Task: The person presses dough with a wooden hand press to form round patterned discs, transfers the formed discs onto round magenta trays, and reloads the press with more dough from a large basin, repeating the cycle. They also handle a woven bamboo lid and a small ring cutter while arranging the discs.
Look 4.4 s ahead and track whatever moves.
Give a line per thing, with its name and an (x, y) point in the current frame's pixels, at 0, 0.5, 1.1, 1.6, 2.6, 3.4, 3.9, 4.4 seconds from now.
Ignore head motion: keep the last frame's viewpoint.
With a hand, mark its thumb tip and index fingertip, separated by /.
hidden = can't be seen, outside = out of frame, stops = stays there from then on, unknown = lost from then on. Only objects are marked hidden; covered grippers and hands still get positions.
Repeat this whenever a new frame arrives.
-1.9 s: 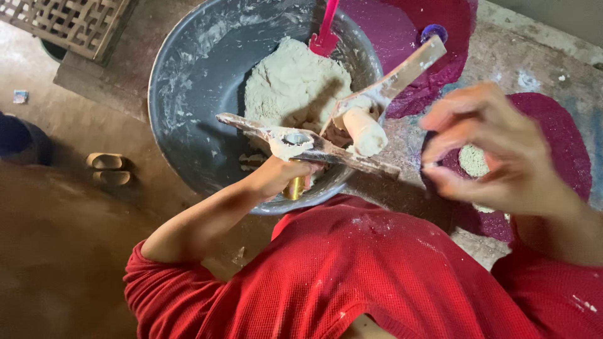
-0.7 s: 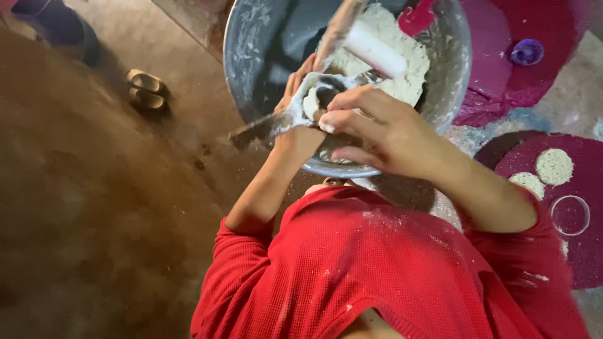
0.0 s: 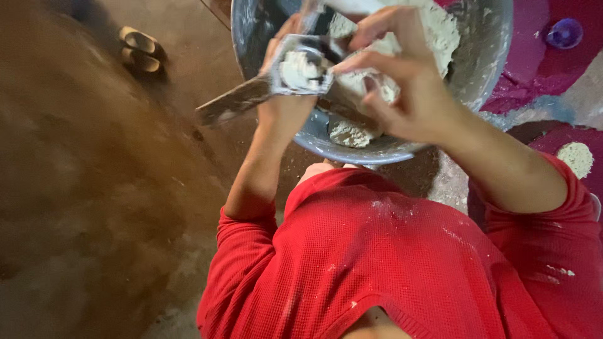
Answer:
wooden hand press with brass barrel: (301, 68) (271, 79) (272, 79) (269, 77) (355, 100) (328, 74) (330, 81) (317, 55)
flat wooden stick spatula: hidden (327, 99) (323, 92) (335, 97) (381, 116) (410, 70) (383, 82) (354, 53)
left hand: (323, 66)/(299, 26) (289, 77)/(283, 74) (290, 77)/(279, 67) (287, 75)/(271, 60) (369, 109)/(372, 77) (348, 82)/(343, 43) (337, 79)/(337, 44) (323, 44)/(315, 25)
right hand: (360, 87)/(349, 70) (360, 111)/(360, 106) (342, 96)/(340, 80) (368, 118)/(372, 120) (417, 114)/(411, 99) (489, 80)/(478, 77) (454, 91)/(433, 72) (386, 92)/(381, 74)

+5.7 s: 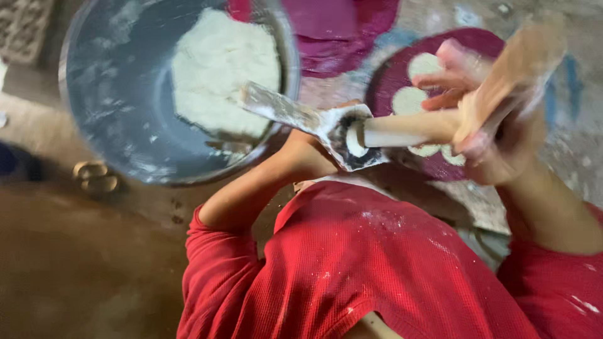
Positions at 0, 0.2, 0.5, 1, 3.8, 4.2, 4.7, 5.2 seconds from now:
wooden hand press with brass barrel: (363, 135) (426, 147) (482, 135) (590, 141) (469, 96) (576, 141) (593, 226) (524, 153)
small white ring cutter: (489, 95) (489, 95) (489, 95) (460, 118) (444, 120) (443, 118) (487, 145) (499, 140)
left hand: (370, 161)/(371, 126) (419, 168)/(425, 131) (476, 154)/(497, 132) (431, 126)/(443, 120) unknown
right hand: (481, 125)/(455, 58) (472, 202)/(487, 179) (541, 178)/(570, 129) (553, 214)/(549, 166) (500, 132)/(488, 136) (588, 190)/(537, 181) (593, 275)/(557, 241) (558, 189)/(524, 218)

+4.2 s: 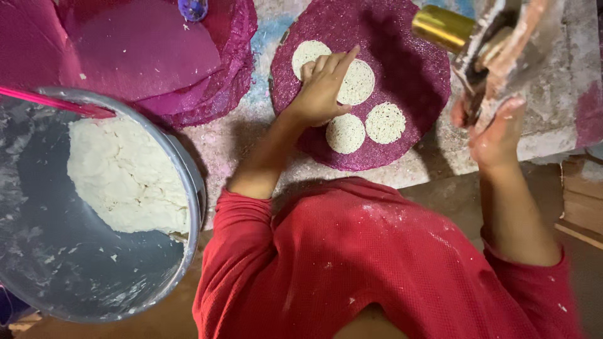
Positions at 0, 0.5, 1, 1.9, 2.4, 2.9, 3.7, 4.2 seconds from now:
wooden hand press with brass barrel: (490, 49) (551, 122) (444, 86) (426, 61) (492, 45) (291, 234) (63, 253) (67, 264)
small white ring cutter: (352, 82) (412, 83) (401, 79) stops
left hand: (352, 112)/(353, 45) (399, 111)/(424, 41) outside/(398, 26) unknown
right hand: (519, 105)/(471, 106) (565, 177)/(522, 149) (496, 104)/(478, 143) (465, 77)/(471, 96) (529, 69)/(553, 77) (371, 236)/(362, 179) (52, 101)/(20, 118) (178, 179)/(175, 185)

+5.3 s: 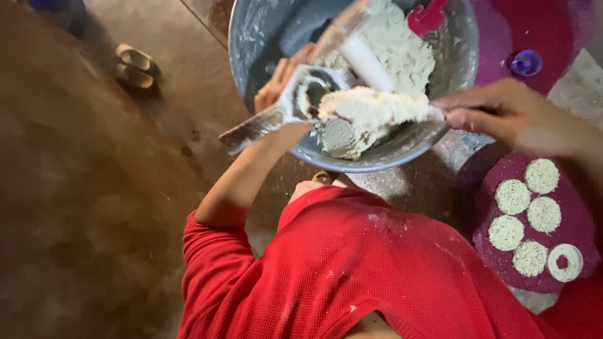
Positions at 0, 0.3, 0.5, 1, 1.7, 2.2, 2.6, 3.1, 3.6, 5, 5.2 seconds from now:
wooden hand press with brass barrel: (313, 94) (341, 97) (332, 104) (328, 86) (314, 42) (341, 70) (289, 34) (438, 168) (462, 278) (540, 298) (538, 298)
flat wooden stick spatula: (400, 109) (367, 104) (379, 116) (378, 99) (368, 50) (387, 49) (397, 37) (361, 107) stops
left hand: (322, 91)/(311, 52) (357, 112)/(357, 75) (345, 124)/(340, 89) (340, 98)/(336, 60) (318, 44)/(302, 13) (336, 64)/(316, 7) (294, 43)/outside (408, 195)/(425, 175) (449, 283)/(469, 270) unknown
right hand: (445, 120)/(430, 109) (391, 106)/(392, 101) (427, 121)/(423, 115) (416, 107)/(413, 98) (383, 89)/(377, 57) (399, 70)/(393, 47) (412, 88)/(404, 67) (565, 166)/(512, 97) (475, 317)/(509, 307) outside outside/(499, 335)

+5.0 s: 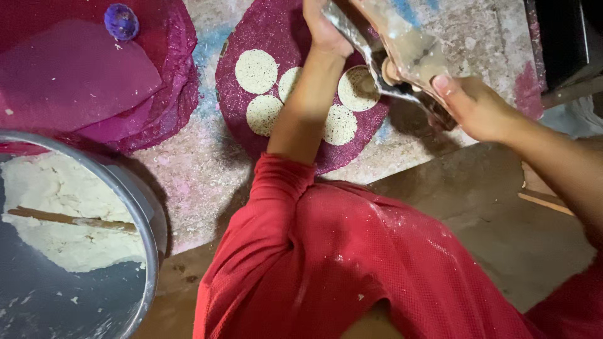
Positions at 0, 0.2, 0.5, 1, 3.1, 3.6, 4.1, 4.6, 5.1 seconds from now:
wooden hand press with brass barrel: (396, 58) (398, 59) (405, 60) (464, 74) (343, 7) outside (355, 8) (462, 27) (477, 46)
small white ring cutter: (359, 89) (359, 89) (359, 89) (359, 83) (337, 43) (337, 43) (337, 43) (335, 45) (335, 39)
right hand: (441, 80)/(434, 113) (437, 81)/(420, 113) (447, 93)/(420, 104) (486, 126)/(448, 106) (373, 19)/(385, 49) (396, 4)/(411, 41) (387, 31)/(384, 53) (486, 70)/(449, 58) (494, 89)/(465, 72)

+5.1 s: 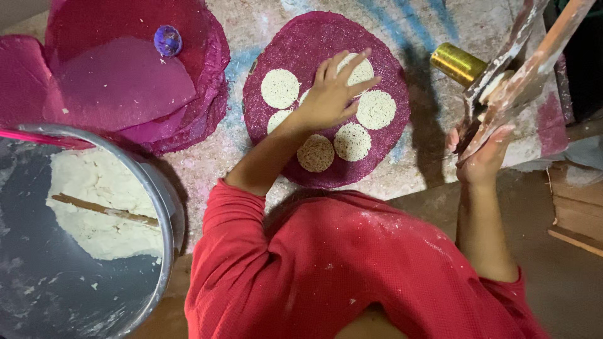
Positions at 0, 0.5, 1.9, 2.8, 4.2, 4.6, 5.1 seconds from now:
wooden hand press with brass barrel: (496, 87) (493, 95) (459, 102) stops
small white ring cutter: (353, 73) (351, 75) (252, 131) (312, 101) (300, 89) (300, 98) (295, 98)
round magenta mesh tray with dough discs: (326, 99) (326, 99) (379, 41) outside stops
left hand: (354, 101)/(375, 77) (342, 104)/(361, 76) (276, 141)/(234, 99) (315, 98)/(315, 98) (301, 94)/(299, 83) (300, 92)/(304, 81) (296, 89)/(299, 80)
right hand: (514, 130)/(485, 110) (507, 135)/(480, 117) (437, 84)/(437, 72) (329, 104)/(314, 89) (319, 109)/(321, 106) (318, 109)/(316, 104) (318, 106)/(317, 101)

